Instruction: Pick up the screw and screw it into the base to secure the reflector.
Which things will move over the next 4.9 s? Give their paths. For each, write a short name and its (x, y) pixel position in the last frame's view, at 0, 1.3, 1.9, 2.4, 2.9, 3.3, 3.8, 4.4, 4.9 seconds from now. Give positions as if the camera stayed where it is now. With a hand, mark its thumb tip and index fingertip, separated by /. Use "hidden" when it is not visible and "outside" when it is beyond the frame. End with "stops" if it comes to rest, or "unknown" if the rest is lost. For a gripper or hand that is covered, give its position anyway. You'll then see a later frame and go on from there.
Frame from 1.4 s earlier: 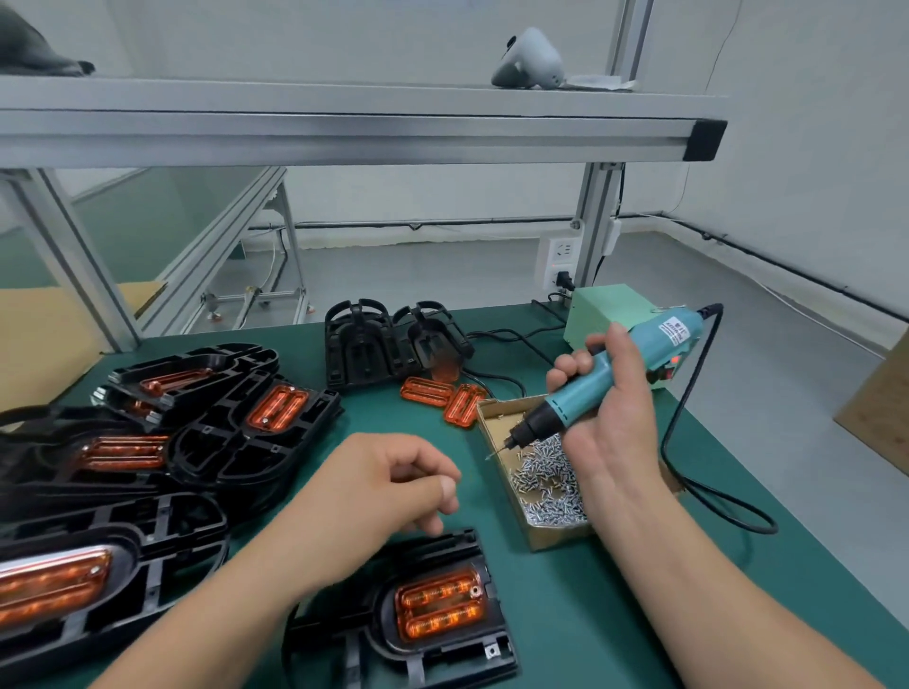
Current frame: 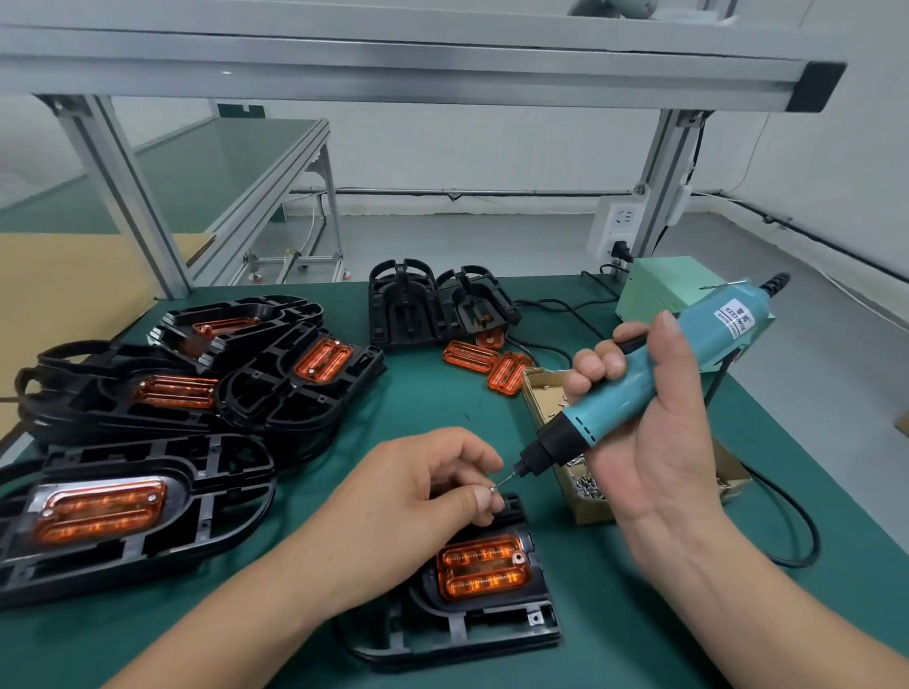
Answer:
teal electric screwdriver: (646, 378) (634, 380) (631, 376) (619, 379) (616, 371) (597, 371) (581, 371) (618, 387) (633, 389)
small silver screw: (496, 487) (493, 500) (526, 539) (523, 547) (518, 554) stops
left hand: (482, 487)/(501, 465) (477, 476)/(496, 455) (495, 534)/(502, 534) (505, 565)/(509, 558) (506, 558)/(512, 554) stops
right hand: (651, 314)/(619, 338) (640, 316)/(605, 341) (606, 334)/(593, 355) (590, 345)/(573, 367) (562, 369)/(543, 390) (533, 388)/(525, 415) (512, 400)/(523, 430) (568, 381)/(533, 393) (564, 393)/(533, 399)

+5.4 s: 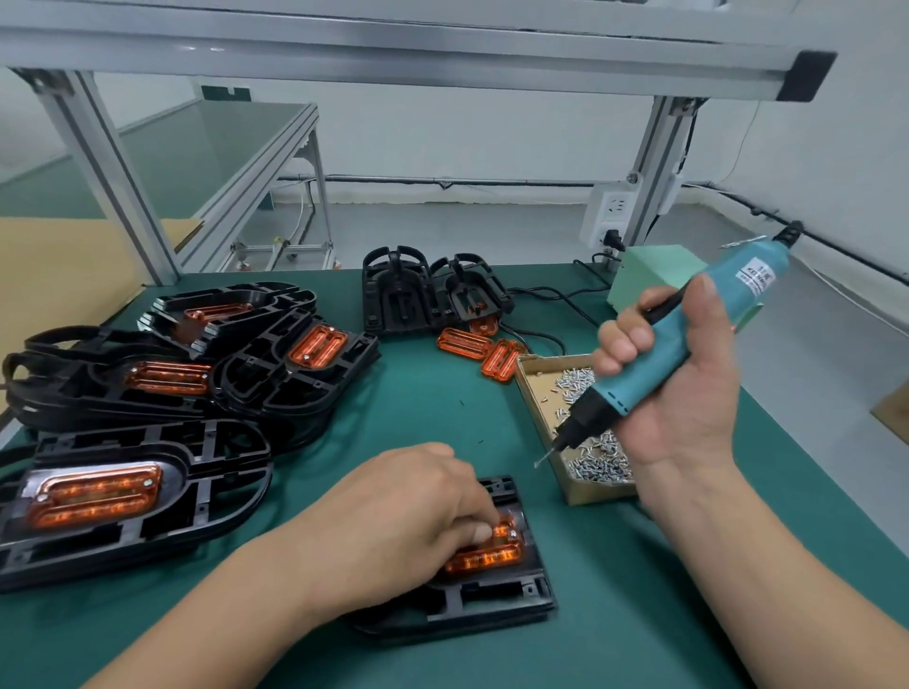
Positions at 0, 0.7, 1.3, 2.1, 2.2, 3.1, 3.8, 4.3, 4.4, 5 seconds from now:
teal electric screwdriver: (670, 341) (719, 337) (729, 337) (730, 337) (729, 338) (680, 347) (647, 357) (646, 357) (646, 357) (638, 357)
small silver screw: hidden hidden hidden hidden hidden (452, 405) (479, 453) (493, 458) stops
left hand: (498, 521)/(501, 520) (550, 417)/(572, 427) (561, 438)/(557, 443) (568, 431)/(560, 444) (573, 429)/(558, 443) (450, 418)/(445, 415) (470, 453)/(476, 446) (486, 462)/(496, 445) (486, 462)/(496, 447) (492, 475)/(498, 451)
right hand: (685, 282)/(646, 307) (740, 281)/(707, 307) (750, 284)/(716, 309) (746, 284)/(717, 309) (746, 286)/(718, 309) (690, 288)/(662, 315) (695, 295)/(629, 313) (695, 294)/(630, 313) (694, 294)/(629, 314) (677, 299)/(613, 318)

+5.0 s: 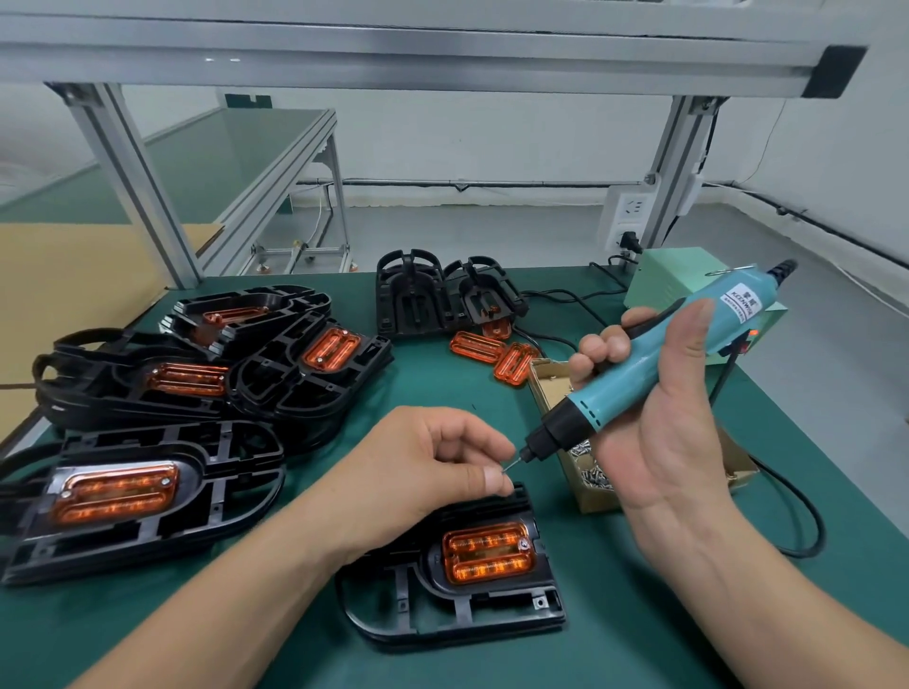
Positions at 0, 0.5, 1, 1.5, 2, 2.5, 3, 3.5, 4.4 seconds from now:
teal electric screwdriver: (653, 364) (642, 360) (638, 364) (618, 368) (568, 378) (557, 373) (484, 368) (487, 367) (502, 375)
small silver screw: (504, 470) (506, 477) (507, 477) (486, 504) (463, 543) (456, 549) hidden hidden hidden
left hand: (502, 482)/(508, 457) (500, 484)/(506, 460) (499, 486)/(503, 457) (448, 479)/(455, 471) (443, 525)/(449, 485) (444, 530)/(449, 490) (446, 534)/(440, 501) (447, 531)/(441, 500) (445, 532)/(437, 514)
right hand: (694, 304)/(627, 323) (672, 306)/(612, 324) (660, 309)/(614, 327) (627, 315)/(584, 336) (553, 341)/(520, 359) (520, 358)/(495, 363) (421, 386)/(411, 387) (421, 395)/(421, 402) (450, 409)/(410, 396)

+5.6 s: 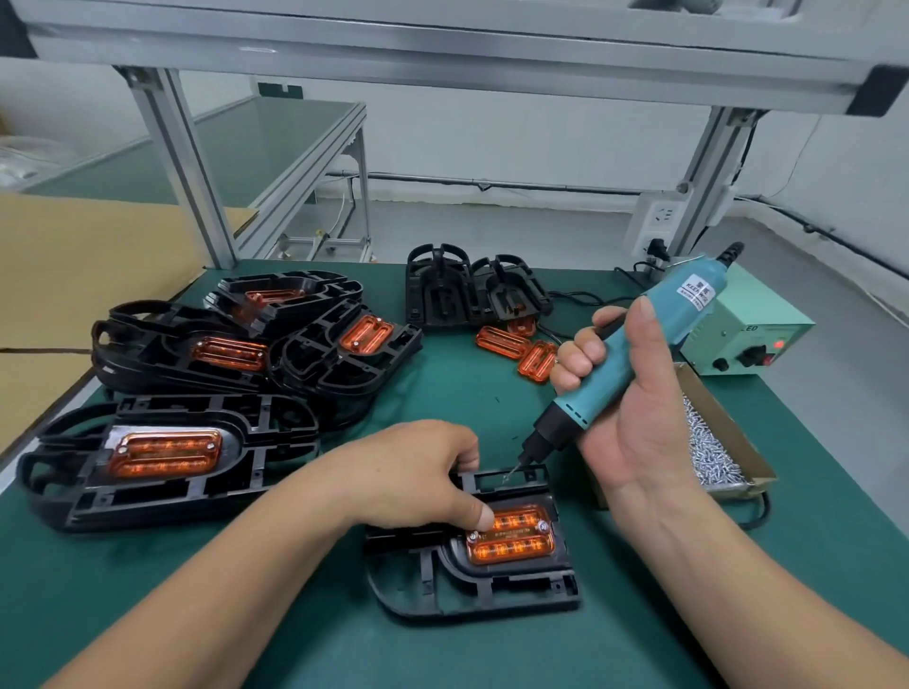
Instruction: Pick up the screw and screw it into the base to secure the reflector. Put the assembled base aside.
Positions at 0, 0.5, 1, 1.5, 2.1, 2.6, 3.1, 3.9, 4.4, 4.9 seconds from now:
teal electric screwdriver: (628, 355) (656, 356) (705, 357) (691, 358) (684, 355) (691, 351) (697, 350) stops
black base with fitted orange reflector: (473, 547) (490, 542) (484, 474) (243, 293) (197, 345) (230, 369) (228, 370) (219, 368) stops
small silver screw: (543, 526) (555, 510) (530, 414) (226, 208) (206, 286) (207, 320) stops
small silver screw: (474, 537) (488, 531) (480, 471) (240, 283) (200, 337) (226, 359) stops
left hand: (491, 520)/(466, 481) (505, 497)/(468, 483) (471, 415)/(421, 430) (182, 248)/(190, 281) (147, 295)/(138, 331) (162, 303)/(144, 347) (160, 271)/(169, 286) (452, 290)/(455, 294) (417, 284)/(424, 286) (409, 274)/(419, 276)
right hand: (628, 302)/(596, 322) (662, 300)/(628, 319) (740, 297)/(701, 312) (712, 295)/(678, 310) (702, 296)/(669, 314) (717, 298)/(684, 316) stops

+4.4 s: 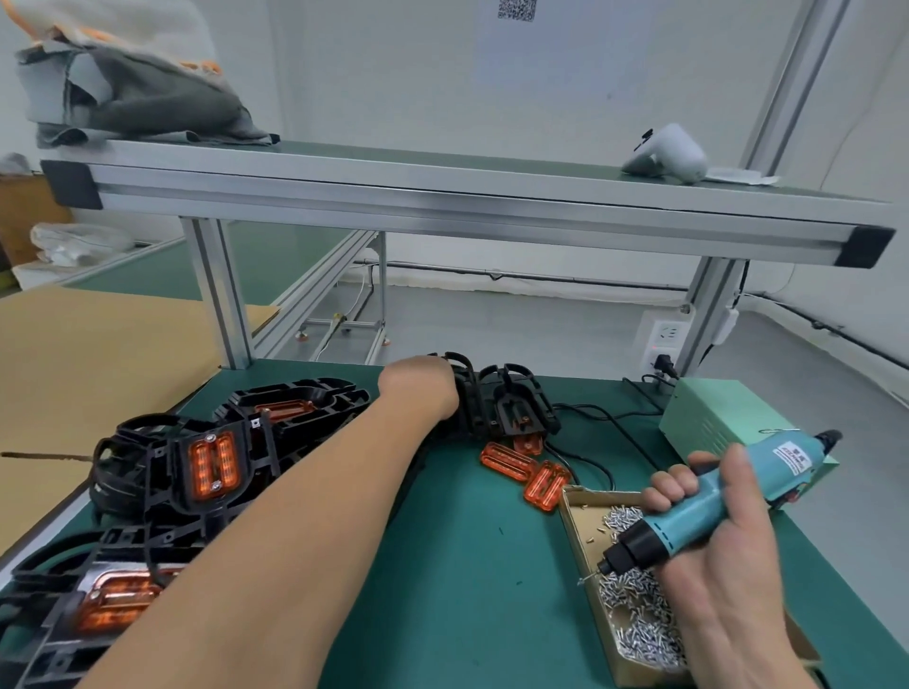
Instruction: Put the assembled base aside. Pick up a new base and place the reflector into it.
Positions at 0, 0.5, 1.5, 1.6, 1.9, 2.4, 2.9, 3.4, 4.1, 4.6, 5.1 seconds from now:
teal electric screwdriver: (717, 501) (716, 501) (751, 501) (754, 501) (746, 503) (744, 502) (741, 501) (739, 500) (732, 501) stops
black plastic base: (454, 393) (458, 390) (532, 588) (527, 612) (513, 640) (502, 666) outside outside stops
orange reflector: (547, 486) (547, 486) (547, 486) (547, 486) (547, 486) (547, 486) (547, 486) (547, 486) (555, 486) (525, 520) (489, 560)
left hand: (424, 397)/(430, 400) (416, 388)/(425, 390) (478, 527)/(462, 555) (465, 561)/(456, 587) (429, 616)/(470, 597) unknown
right hand: (726, 444)/(693, 460) (726, 443)/(693, 459) (757, 446)/(733, 463) (753, 446)/(732, 464) (745, 446)/(726, 464) unknown

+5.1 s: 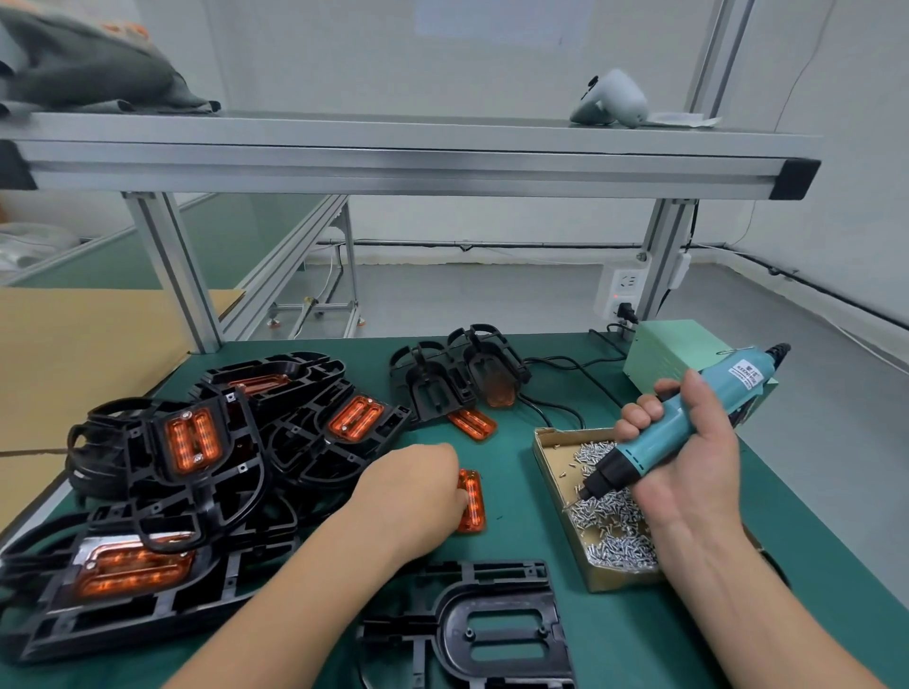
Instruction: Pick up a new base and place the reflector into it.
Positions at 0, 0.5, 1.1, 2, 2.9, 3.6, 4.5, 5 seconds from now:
orange reflector: (470, 501) (490, 499) (494, 508) (499, 514) (482, 522) (496, 503) (514, 624) (522, 628)
left hand: (457, 481)/(436, 483) (497, 525)/(453, 500) (476, 512)/(471, 484) (456, 489)/(489, 451) (472, 521)/(476, 482) (481, 511)/(483, 472) (505, 647)/(493, 585) (529, 635)/(545, 577)

